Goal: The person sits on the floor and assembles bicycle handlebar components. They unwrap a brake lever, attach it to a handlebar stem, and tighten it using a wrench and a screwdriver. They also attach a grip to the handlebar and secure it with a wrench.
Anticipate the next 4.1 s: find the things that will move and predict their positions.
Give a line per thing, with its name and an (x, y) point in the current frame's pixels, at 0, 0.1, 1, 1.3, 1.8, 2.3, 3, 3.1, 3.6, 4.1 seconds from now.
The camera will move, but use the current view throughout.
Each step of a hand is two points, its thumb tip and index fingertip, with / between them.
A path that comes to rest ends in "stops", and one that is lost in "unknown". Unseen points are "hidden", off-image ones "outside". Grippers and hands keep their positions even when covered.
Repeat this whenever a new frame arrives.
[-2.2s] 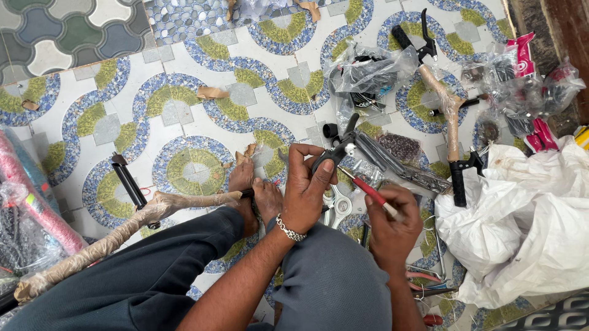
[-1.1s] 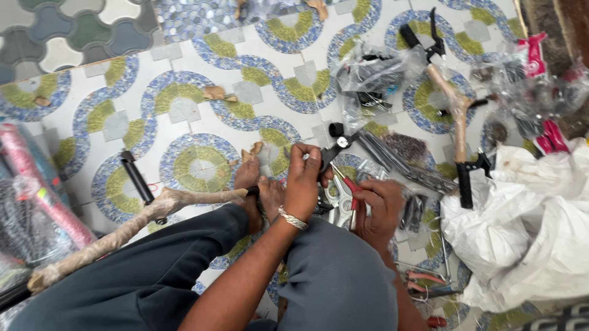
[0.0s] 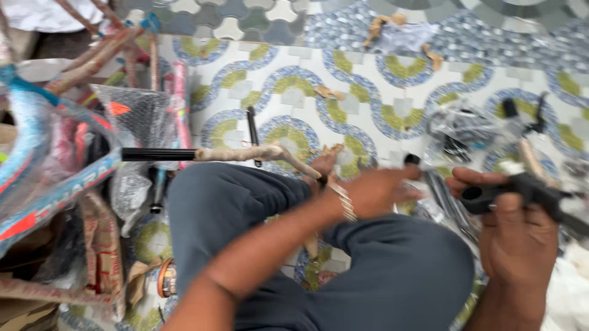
paper-wrapped handlebar with black stem: (271, 153) (271, 153) (339, 211) (356, 234) (347, 221) (361, 253) (378, 265) (376, 263) (379, 255) (384, 271)
black brake lever: (525, 191) (535, 222) outside outside outside outside outside outside outside outside
left hand: (407, 191)/(407, 177) (359, 185)/(353, 171) (342, 224)/(343, 202) (371, 258)/(373, 237) (394, 280)/(399, 260) outside/(441, 320) outside outside outside outside
right hand: (505, 200)/(486, 185) (555, 230)/(513, 204) outside/(557, 311) outside/(508, 302) outside outside outside outside outside outside

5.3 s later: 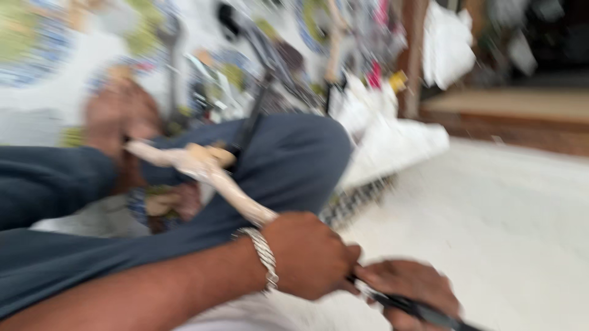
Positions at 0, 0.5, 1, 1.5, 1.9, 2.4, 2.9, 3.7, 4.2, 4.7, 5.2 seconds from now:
paper-wrapped handlebar with black stem: (198, 162) (164, 157) (175, 158) (174, 159) (170, 162) (170, 165) (168, 170) outside hidden hidden outside
black brake lever: (414, 309) (442, 260) (433, 251) (440, 268) (438, 273) (448, 281) (419, 307) hidden hidden hidden outside
large open-ended steel spanner: (172, 74) (172, 74) (172, 74) (172, 74) (172, 74) (172, 74) (172, 74) (172, 74) (172, 74) outside hidden
left hand: (355, 291)/(336, 261) (355, 286)/(321, 250) (371, 292)/(329, 262) (372, 297)/(334, 270) (373, 294)/(334, 267) (381, 296)/(334, 277) (377, 313)/(338, 294) outside unknown
right hand: (397, 305)/(375, 274) (438, 272)/(392, 244) (425, 243)/(389, 224) (428, 261)/(396, 235) (426, 277)/(394, 247) (430, 283)/(398, 252) (396, 319)/(377, 282) outside (116, 66)/(151, 73) (129, 64)/(137, 71) (268, 35)/outside

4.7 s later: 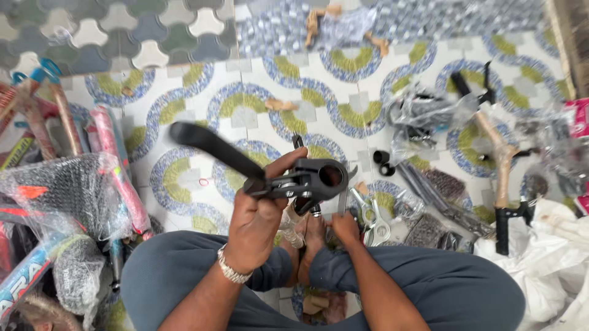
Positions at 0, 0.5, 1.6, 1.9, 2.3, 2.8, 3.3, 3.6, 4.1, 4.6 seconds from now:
paper-wrapped handlebar with black stem: (299, 204) (319, 240) (358, 257) (365, 250) (365, 281) (360, 274) (360, 257) (359, 252) (367, 261) (365, 272)
black brake lever: (271, 182) (324, 187) (383, 227) (391, 217) (392, 257) (372, 241) (375, 226) (372, 224) (373, 233) (370, 245)
large open-ended steel spanner: (343, 198) (457, 183) (432, 266) (445, 275) (437, 278) (456, 291) (549, 271) (519, 259) (429, 291) (536, 305)
left hand: (268, 206)/(297, 155) (346, 222)/(353, 204) (397, 272)/(379, 230) (388, 267)/(371, 253) (363, 291)/(372, 247) (337, 269)/(365, 253) (318, 261)/(355, 228) (316, 259)/(340, 208) (320, 264)/(357, 213) (328, 270)/(359, 226)
right hand: (333, 211)/(336, 213) (463, 286)/(487, 224) outside outside outside outside outside outside outside outside

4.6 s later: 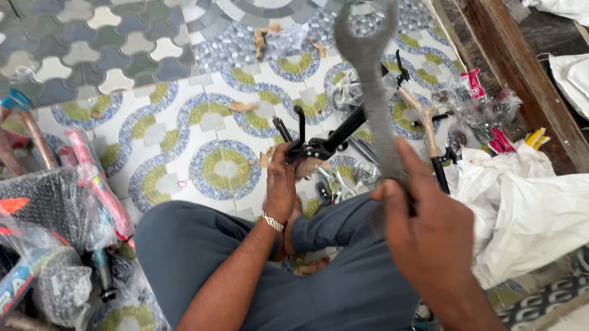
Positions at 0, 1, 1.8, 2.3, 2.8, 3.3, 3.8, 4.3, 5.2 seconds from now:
paper-wrapped handlebar with black stem: (307, 167) (265, 163) (234, 166) (303, 148) (330, 137) (240, 162) (239, 98) (234, 114) (262, 184)
black brake lever: (306, 147) (237, 141) (122, 124) (217, 143) (299, 163) (281, 136) (254, 95) (253, 112) hidden
black brake lever: (323, 192) (323, 192) (323, 192) (323, 192) (323, 192) (323, 192) (312, 183) (331, 153) (366, 222)
large open-ended steel spanner: (379, 120) (292, 166) (287, 150) stops
left hand: (279, 163)/(299, 144) (268, 147)/(243, 139) (155, 124)/(156, 118) (241, 138)/(240, 132) (293, 162)/(295, 164) (218, 167)/(231, 152) (176, 113)/(198, 137) (246, 122)/(240, 134) (336, 194)/(362, 159)
right hand: (391, 188)/(403, 145) (291, 180)/(292, 174) (308, 209)/(313, 203) (459, 146)/(439, 141) (375, 119)/(351, 114) (232, 190)/(222, 175) (310, 187)/(318, 182) (335, 148)/(334, 139) (376, 195)/(372, 156)

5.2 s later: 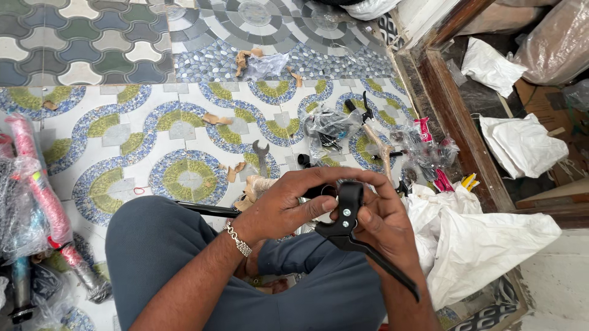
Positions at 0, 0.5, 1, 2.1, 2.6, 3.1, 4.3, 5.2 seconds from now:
paper-wrapped handlebar with black stem: (260, 188) (268, 192) (265, 196) (235, 120) (235, 143) (247, 154) (241, 153) (238, 155)
black brake lever: (354, 234) (363, 218) (350, 196) (228, 135) (277, 119) (302, 133) (284, 120) (283, 122)
red Y-shaped socket wrench: hidden hidden hidden (278, 220) (329, 169) (328, 172) (318, 162) (309, 174)
left hand: (334, 204)/(356, 176) (346, 226)/(354, 195) (306, 207)/(332, 192) (227, 134)/(200, 110) (263, 141)/(255, 108) (288, 155)/(273, 131) (275, 141)/(260, 118) (277, 145)/(260, 122)
right hand: (364, 210)/(360, 175) (383, 210)/(375, 198) (361, 216)/(359, 192) (276, 223)/(278, 219) (332, 175)/(320, 168) (329, 181)/(319, 168) (321, 196)/(318, 172) (309, 183)/(320, 184)

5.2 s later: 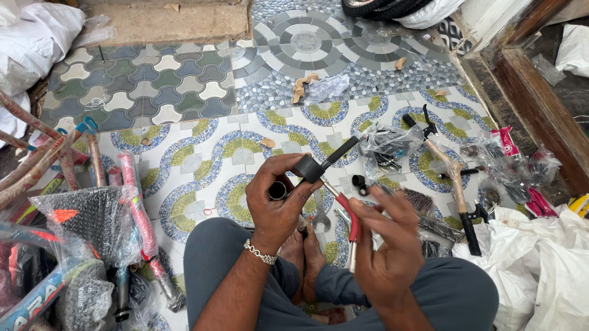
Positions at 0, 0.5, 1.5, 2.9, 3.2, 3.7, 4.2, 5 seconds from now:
paper-wrapped handlebar with black stem: (281, 196) (280, 194) (275, 201) (293, 196) (286, 207) (288, 225) (293, 224) (342, 256)
black brake lever: (322, 164) (321, 163) (318, 168) (348, 187) (377, 207) (410, 236) (438, 254) outside
red Y-shaped socket wrench: (352, 216) (357, 208) (350, 216) (332, 237) stops
left hand: (319, 184)/(301, 162) (317, 180)/(298, 153) (311, 183)/(287, 158) (326, 185)/(318, 163) (349, 216)/(340, 173) (361, 261)/(362, 230) (399, 308)/(389, 259) outside
right hand: (354, 224)/(365, 227) (358, 227)/(355, 215) (349, 231)/(354, 226) (354, 222)/(345, 193) (357, 207)/(360, 175) (379, 256)/(368, 216) (417, 288)/(390, 252) outside/(498, 313)

